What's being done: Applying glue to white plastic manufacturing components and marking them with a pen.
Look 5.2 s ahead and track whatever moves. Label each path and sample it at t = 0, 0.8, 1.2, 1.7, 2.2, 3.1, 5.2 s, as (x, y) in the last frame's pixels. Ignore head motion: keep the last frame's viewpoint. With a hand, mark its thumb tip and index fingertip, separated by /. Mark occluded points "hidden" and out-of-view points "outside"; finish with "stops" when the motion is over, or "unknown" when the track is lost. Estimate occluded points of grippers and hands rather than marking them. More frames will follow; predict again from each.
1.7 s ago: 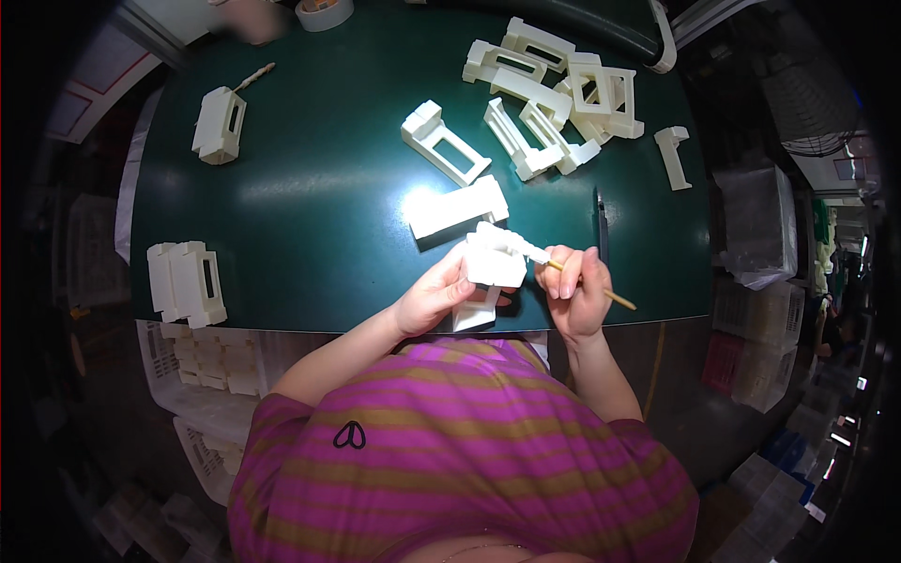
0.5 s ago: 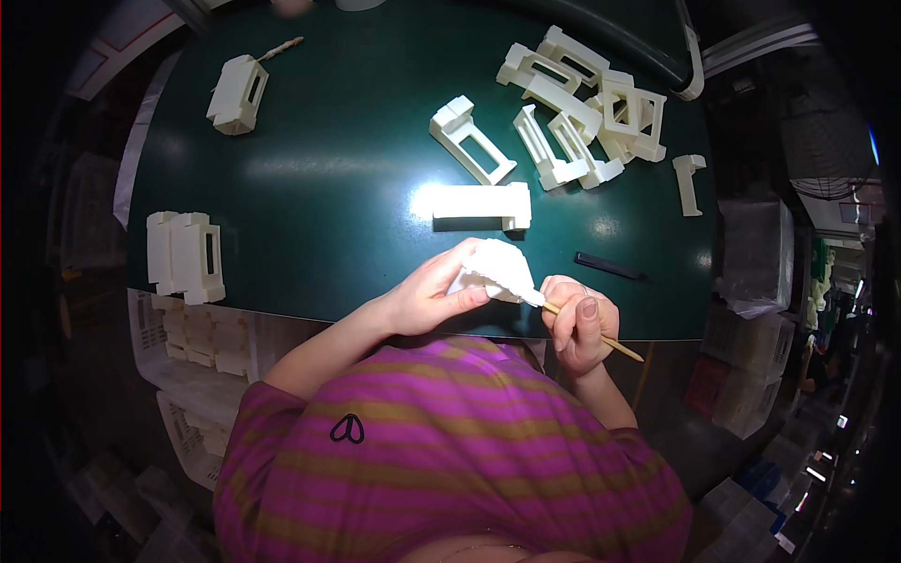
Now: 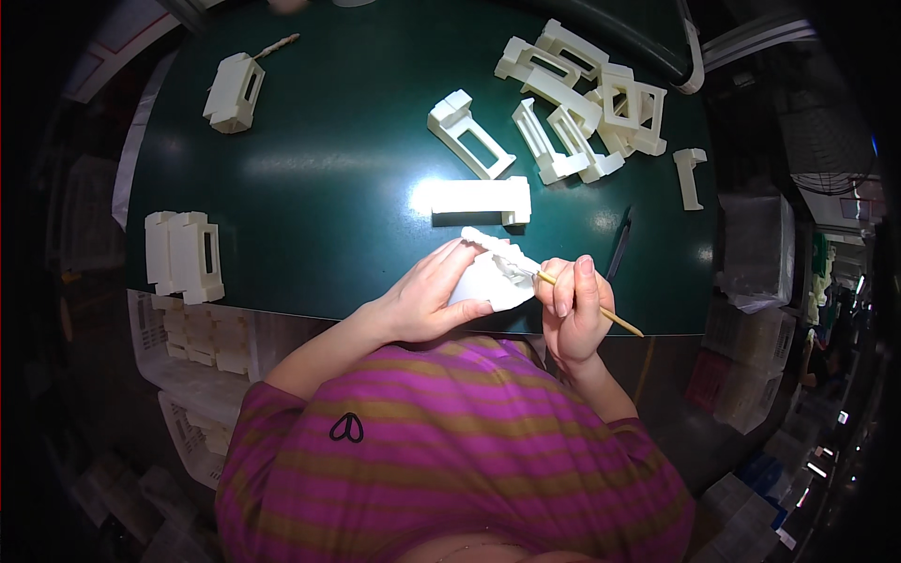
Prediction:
wooden stick with white wrapped tip: (550, 280) (534, 295) (526, 271) (557, 243) (496, 297) (525, 242) (622, 263)
black craft knife: (619, 243) (619, 243) (619, 243) (619, 243) (619, 243) (619, 243) (586, 261)
white slotted plastic housing: (494, 280) (463, 240) (462, 237) (425, 237) (386, 236) (395, 203) (214, 254)
white slotted plastic housing: (480, 198) (480, 198) (480, 198) (480, 198) (480, 198) (480, 198) (489, 253)
left hand: (492, 310)/(497, 248) (474, 272)/(441, 208) (469, 271)/(440, 202) (387, 204)/(436, 191) (398, 205)/(418, 205) (385, 209)/(382, 174) (460, 220)/(503, 224)
right hand: (589, 259)/(563, 309) (559, 293)/(536, 323) (581, 237)/(572, 302) (600, 242)/(555, 272) (530, 288)/(501, 305) (549, 225)/(544, 247) (591, 266)/(596, 252)

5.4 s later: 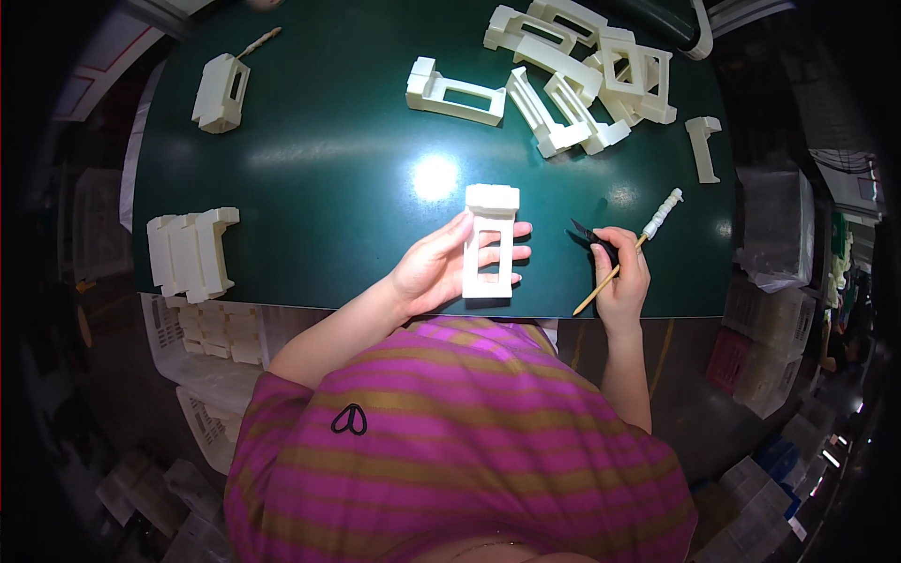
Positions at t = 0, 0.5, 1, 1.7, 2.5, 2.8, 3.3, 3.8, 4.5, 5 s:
wooden stick with white wrapped tip: (632, 251) (606, 263) (609, 265) (586, 272) (604, 226) (578, 236) (553, 254) (526, 266) (541, 237) (565, 218)
black craft knife: (598, 242) (565, 246) (571, 248) (616, 261) stops
white slotted plastic housing: (490, 241) (510, 262) (511, 262) (503, 245) (486, 230) (483, 248) (458, 182) (443, 184) (465, 221) (451, 201)
left hand: (469, 210)/(511, 208) (508, 241)/(521, 224) (510, 245)/(522, 225) (502, 256)/(508, 214) (476, 261)/(496, 196) (455, 244)/(501, 202) (477, 215)/(429, 136) (466, 212)/(436, 145) (484, 247)/(431, 142) (479, 243)/(429, 132)
right hand: (590, 247)/(598, 236) (560, 260)/(562, 235) (570, 256)/(571, 233) (594, 285)/(579, 257) (630, 218)/(591, 224) (603, 203)/(571, 237) (583, 232)/(557, 268) (519, 266)/(507, 261) (552, 213)/(524, 228) (601, 203)/(562, 221)

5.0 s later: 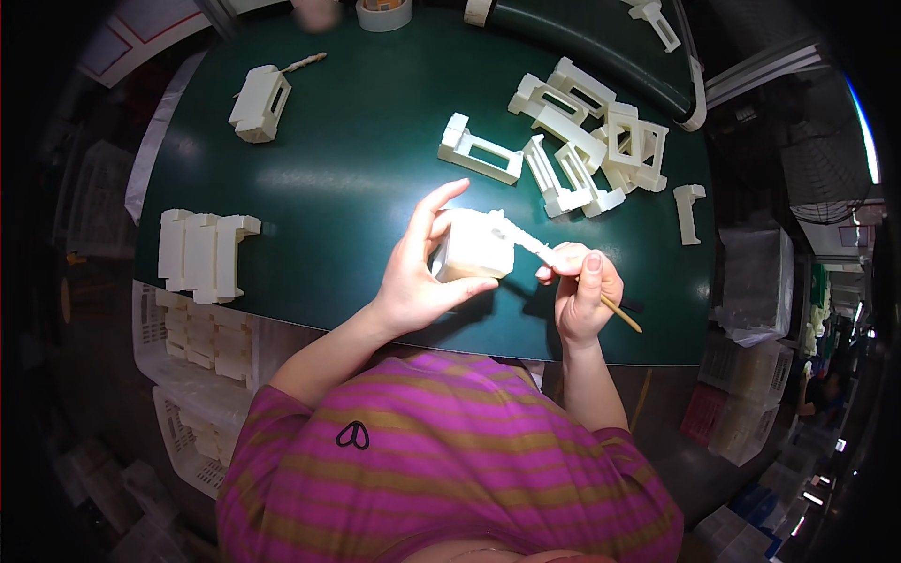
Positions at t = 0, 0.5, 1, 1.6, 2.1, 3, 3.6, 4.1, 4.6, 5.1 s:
wooden stick with white wrapped tip: (566, 270) (513, 287) (523, 301) (459, 304) (496, 261) (513, 200) (629, 287) (622, 302) (601, 310) (626, 289)
black craft knife: (624, 304) (624, 304) (624, 304) (624, 304) (624, 304) (604, 281) (596, 273) (594, 295) (565, 303) (592, 280)
white slotted plastic housing: (476, 246) (472, 220) (398, 238) (374, 239) (318, 246) (249, 264) stops
white slotted plastic housing: (480, 151) (480, 151) (480, 151) (480, 151) (480, 151) (479, 150) (471, 271) (502, 298) (509, 306) (508, 306)
left hand: (492, 286)/(462, 183) (488, 249)/(451, 177) (391, 193)/(427, 174) (358, 203)/(393, 175) (308, 247)/(343, 217) (320, 306)/(319, 277) (448, 241)/(485, 234) (503, 273)/(519, 263) (520, 292)/(526, 272) (514, 289)/(524, 270)
right hand: (598, 259)/(563, 272) (538, 257)/(528, 294) (559, 297)/(528, 309) (482, 269)/(473, 298) (521, 237)/(509, 261) (497, 183)/(509, 156) (586, 284)/(598, 271) (583, 302)/(592, 289) (557, 313)/(567, 300) (593, 284)/(607, 271)

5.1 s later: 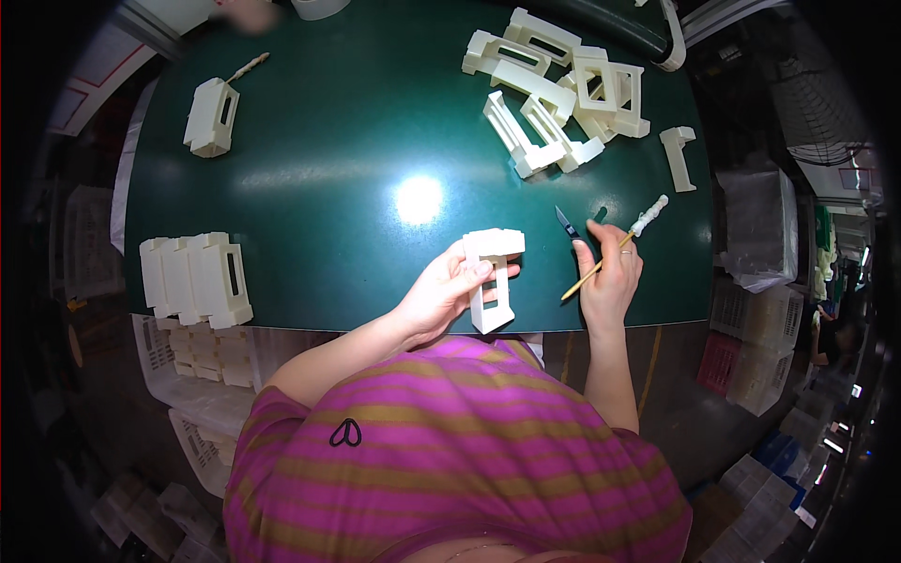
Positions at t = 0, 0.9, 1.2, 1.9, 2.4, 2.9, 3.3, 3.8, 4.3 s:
wooden stick with white wrapped tip: (618, 246) (568, 253) (560, 263) (534, 247) (525, 244) (550, 270) (555, 263) (559, 250) (653, 1)
white slotted plastic housing: (491, 279) (487, 281) (463, 275) (469, 270) (396, 223) (360, 126) (298, 102) (236, 91) (234, 105)
left hand: (490, 261)/(502, 238) (484, 286)/(500, 239) (459, 276)/(480, 231) (467, 305)/(471, 251) (399, 251)/(385, 196) (349, 152)/(334, 107) (315, 129)/(285, 86) (277, 127)/(250, 82) (445, 278)/(460, 247)
right hand: (581, 245)/(594, 229) (588, 249)/(561, 249) (586, 236)/(556, 261) (565, 225)/(531, 252) (519, 225)/(497, 237) (542, 237)/(515, 245) (583, 248)/(554, 263) (585, 232)/(558, 246) outside

